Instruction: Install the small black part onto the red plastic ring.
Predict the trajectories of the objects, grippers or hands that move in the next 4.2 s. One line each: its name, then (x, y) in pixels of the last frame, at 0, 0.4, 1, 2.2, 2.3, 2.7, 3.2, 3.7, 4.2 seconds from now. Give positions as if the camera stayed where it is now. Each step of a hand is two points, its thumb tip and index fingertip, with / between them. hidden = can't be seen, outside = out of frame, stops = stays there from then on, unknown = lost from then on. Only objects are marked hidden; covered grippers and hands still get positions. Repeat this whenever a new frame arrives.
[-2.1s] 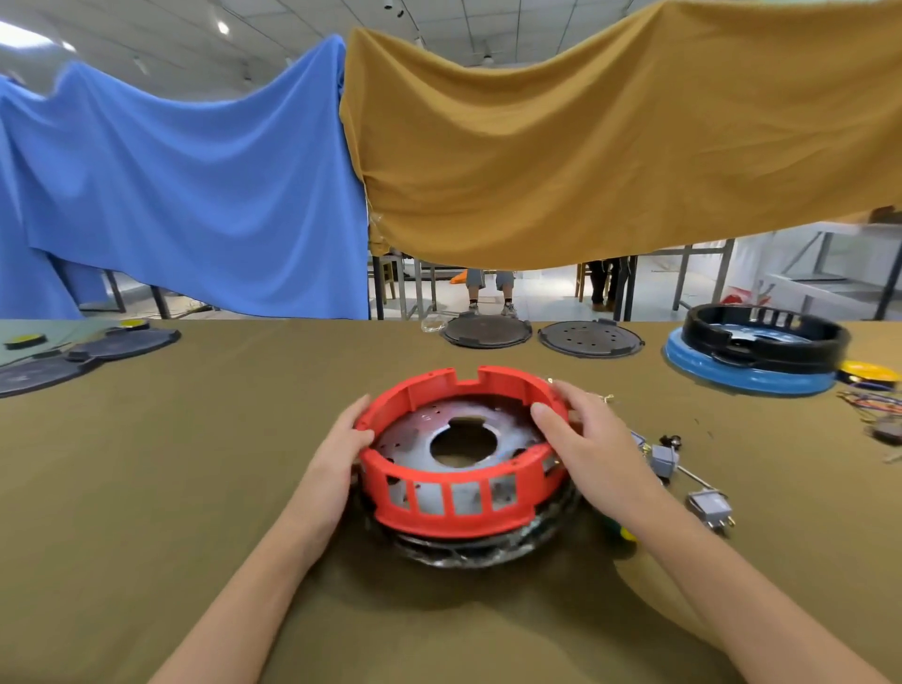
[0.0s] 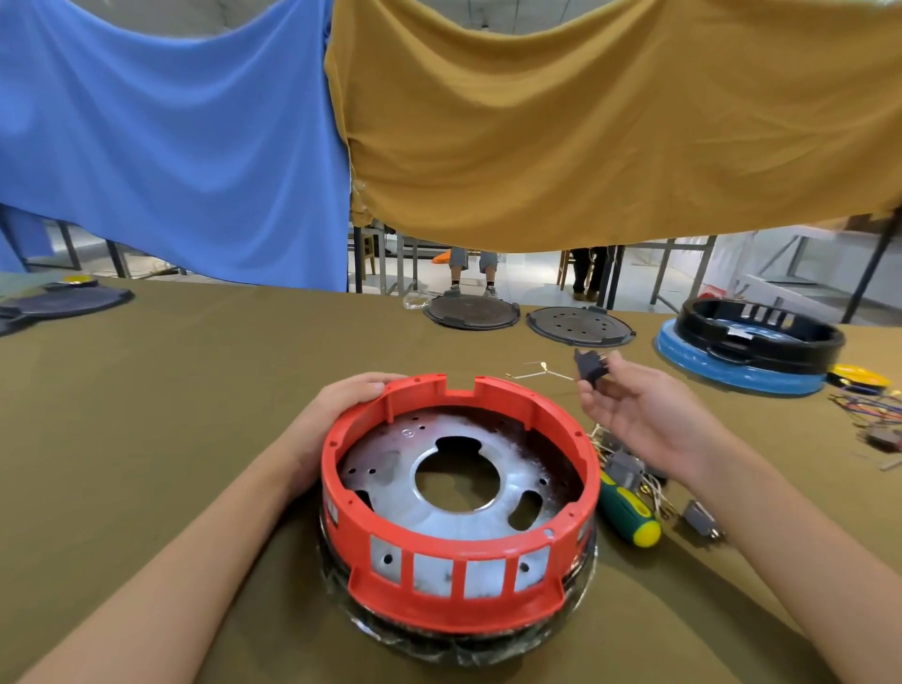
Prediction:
small black socket part: (591, 367) (569, 371) (466, 351) (463, 357) (453, 357) (459, 363) (457, 361) (463, 358) (458, 373)
right hand: (602, 357)/(581, 363) (582, 362)/(555, 371) (471, 368)/(459, 341) (458, 377)/(458, 348) (453, 367)/(451, 352) (466, 346)/(447, 354) (467, 351)/(451, 346) (475, 348)/(454, 344) (468, 364)/(444, 354)

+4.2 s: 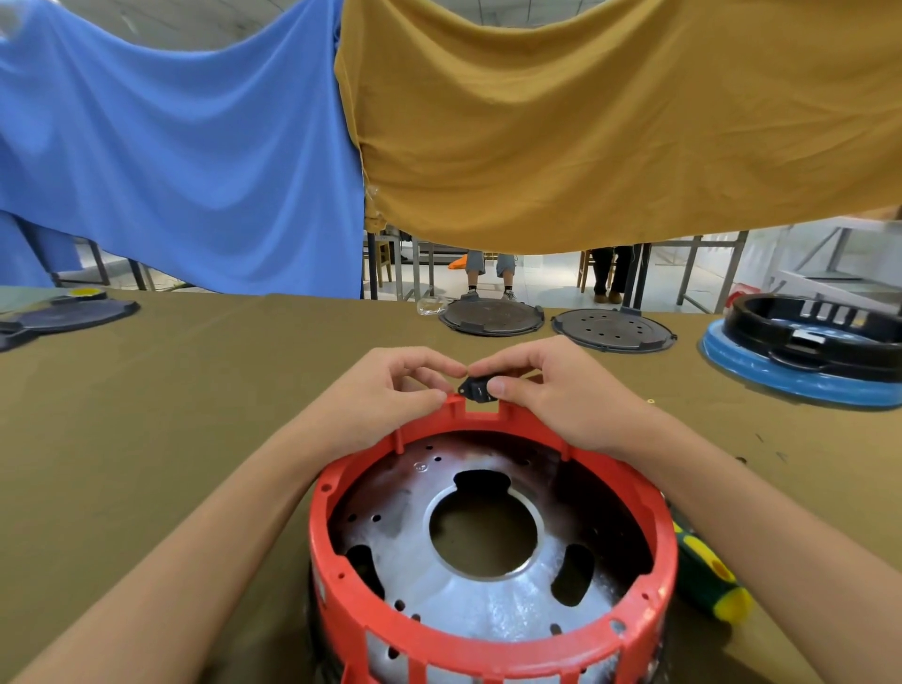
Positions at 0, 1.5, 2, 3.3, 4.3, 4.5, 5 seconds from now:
small black socket part: (478, 389) (475, 394) (475, 394) (480, 406) (486, 414) stops
left hand: (442, 393)/(470, 376) (440, 392)/(466, 383) (440, 392)/(471, 378) (439, 391)/(468, 392) (450, 401)/(488, 392) stops
right hand: (489, 379)/(461, 367) (484, 388)/(463, 372) (484, 388)/(466, 372) (478, 401)/(462, 385) (495, 385)/(485, 391) (494, 387)/(487, 398) (488, 392)/(491, 403)

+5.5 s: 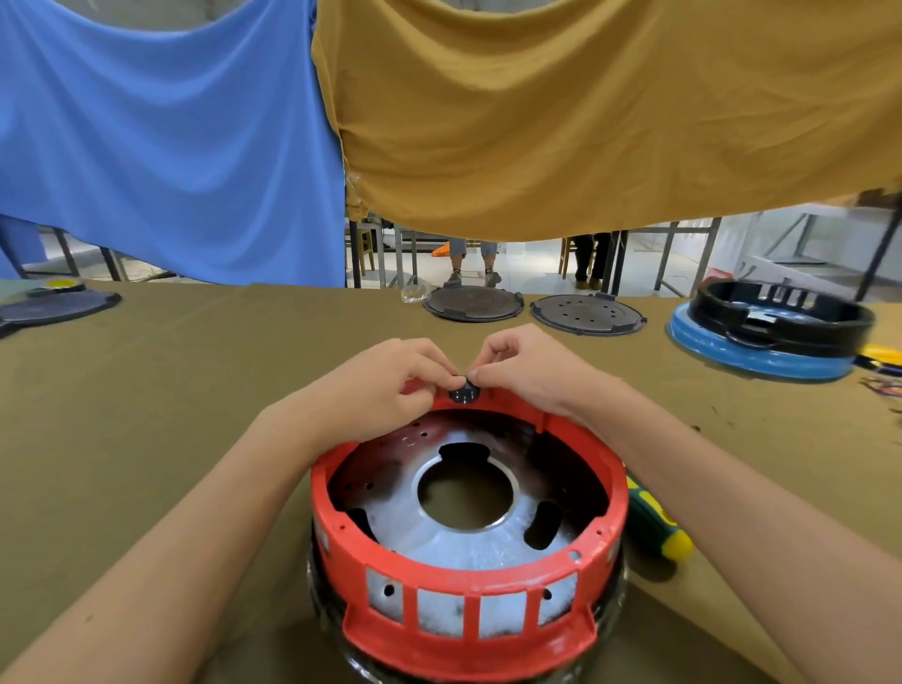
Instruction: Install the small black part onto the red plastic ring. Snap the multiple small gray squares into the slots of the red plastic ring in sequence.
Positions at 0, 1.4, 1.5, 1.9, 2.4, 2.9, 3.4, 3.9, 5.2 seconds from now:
red plastic ring with metal base: (468, 511) (453, 496) (446, 490) (453, 479) (444, 468) (464, 488) (450, 469) stops
small gray square switch: hidden (646, 470) (646, 470) (646, 442) (644, 395) (615, 409) (603, 451) (561, 510) (547, 520)
left hand: (426, 387)/(465, 388) (347, 431)/(372, 369) (341, 430)/(364, 369) (349, 425)/(378, 380) (338, 430)/(357, 371) (389, 417)/(417, 408) (493, 495)/(447, 507) (496, 488)/(451, 499) (500, 490)/(465, 487)
right hand: (466, 376)/(474, 384) (653, 405)/(640, 402) (648, 416)/(635, 415) (634, 439)/(624, 424) (650, 407)/(622, 363) (628, 415)/(586, 381) (606, 453)/(583, 415) (572, 512)/(552, 468) (543, 535)/(547, 485)

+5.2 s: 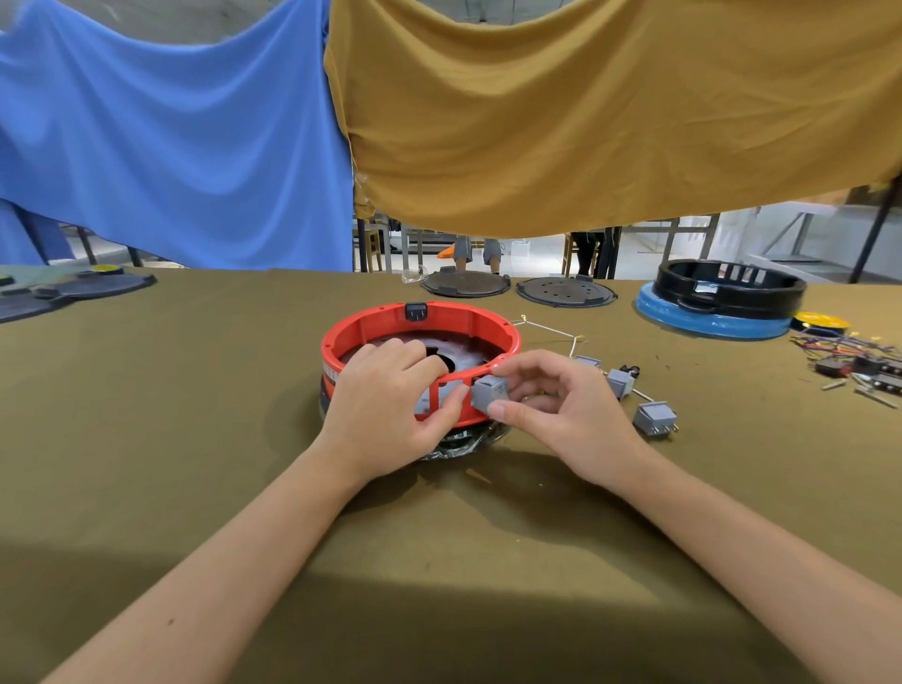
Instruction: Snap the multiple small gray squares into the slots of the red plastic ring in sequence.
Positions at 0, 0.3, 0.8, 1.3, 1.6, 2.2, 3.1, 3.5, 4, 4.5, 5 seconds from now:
small gray square switch: (619, 382) (619, 382) (619, 382) (619, 382) (619, 382) (619, 382) (619, 382) (619, 382) (610, 366) (601, 349) (515, 365)
left hand: (459, 380)/(436, 384) (461, 380)/(438, 384) (466, 381)/(440, 383) (478, 386)/(443, 386) (470, 385)/(439, 392) (468, 378)/(441, 392) (466, 399)/(441, 388) (463, 398)/(445, 386) (463, 386)/(444, 377) (447, 382)/(441, 378) (441, 383)/(444, 368)
right hand: (488, 409)/(492, 375) (486, 410)/(492, 374) (479, 408)/(488, 371) (505, 372)/(490, 337) (497, 377)/(480, 360) (490, 375)/(476, 364) (492, 399)/(478, 361) (487, 396)/(483, 367) (602, 366)/(601, 337) (590, 356)/(593, 320) (506, 393)/(512, 351)

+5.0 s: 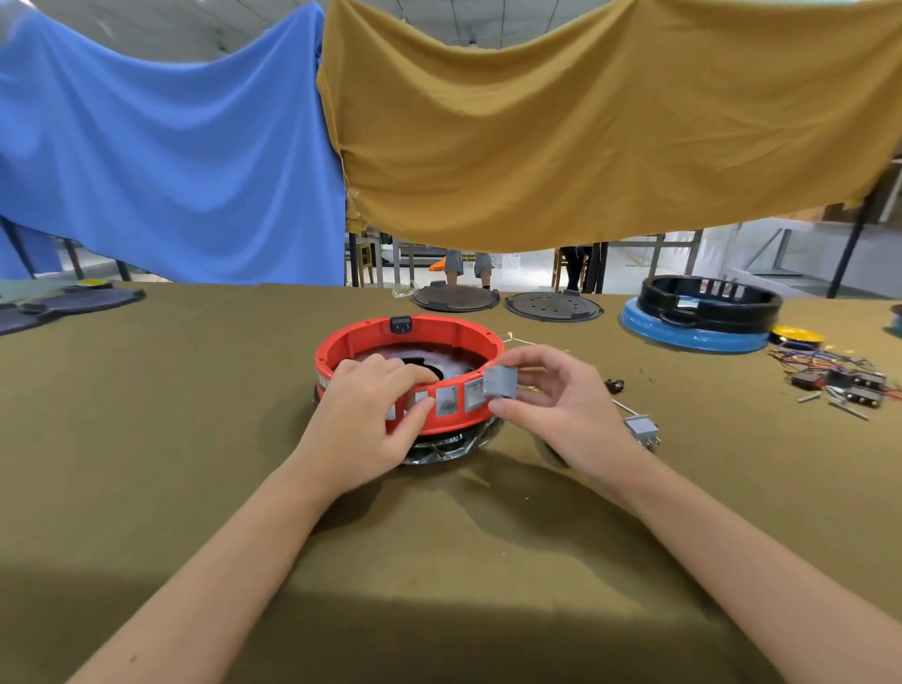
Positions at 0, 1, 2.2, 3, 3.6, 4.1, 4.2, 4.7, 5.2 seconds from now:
small gray square switch: (500, 381) (487, 378) (493, 386) (482, 401) (477, 401) (472, 402) (470, 403) (465, 411) (462, 409)
left hand: (429, 398)/(432, 383) (450, 399)/(443, 370) (428, 392)/(433, 389) (437, 391)/(439, 387) (455, 403)/(438, 394) (466, 401)/(426, 401) (463, 401)/(422, 401) (452, 403)/(421, 402) (449, 397)/(421, 403)
right hand: (492, 407)/(498, 367) (497, 372)/(488, 372) (505, 370)/(494, 377) (487, 388)/(496, 397) (489, 397)/(497, 398) (479, 400)/(488, 400) (475, 401)/(484, 393) (479, 396)/(465, 375) (472, 392)/(465, 378)

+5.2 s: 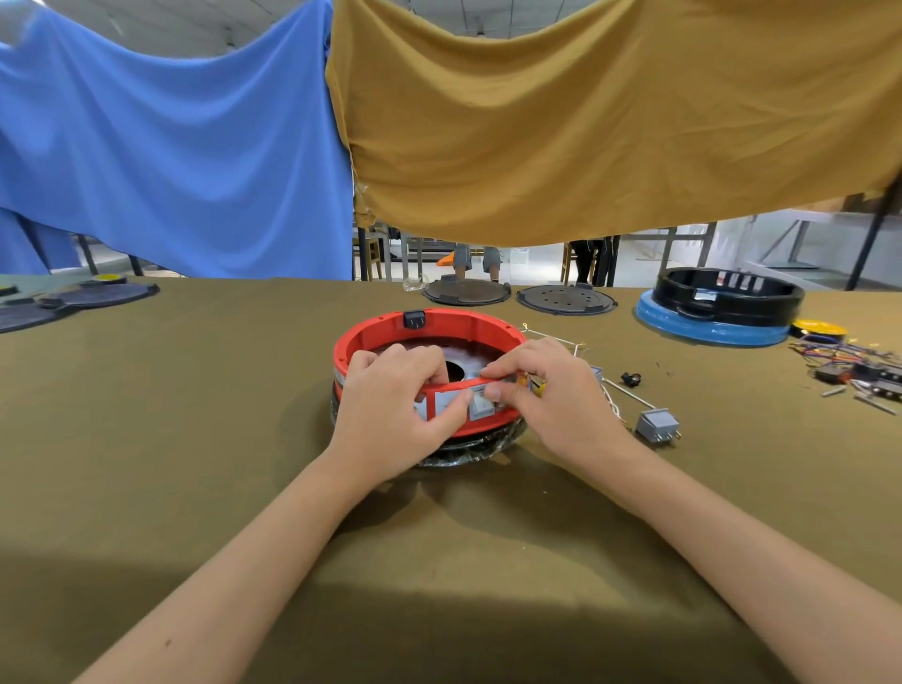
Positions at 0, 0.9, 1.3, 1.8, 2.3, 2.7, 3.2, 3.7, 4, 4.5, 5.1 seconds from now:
small gray square switch: (657, 426) (657, 426) (630, 408) (595, 384) (557, 358) (548, 367) (524, 371) (509, 372) (502, 381) (494, 390) (492, 384)
left hand: (467, 390)/(438, 396) (462, 403)/(445, 389) (442, 390)/(442, 384) (446, 387)/(449, 378) (445, 391)/(446, 381) (446, 391)/(448, 381) (452, 390)/(452, 377) (447, 393)/(454, 377) (445, 396)/(453, 376) (479, 416)/(475, 373) (480, 402)/(470, 374)
right hand: (488, 385)/(482, 371) (495, 404)/(482, 369) (607, 388)/(619, 376) (635, 409)/(626, 383) (556, 351)/(547, 329) (563, 330)/(518, 354) (517, 377)/(511, 357) (513, 386)/(501, 350) (499, 404)/(505, 362) (486, 418)/(498, 371) (490, 408)/(490, 368)

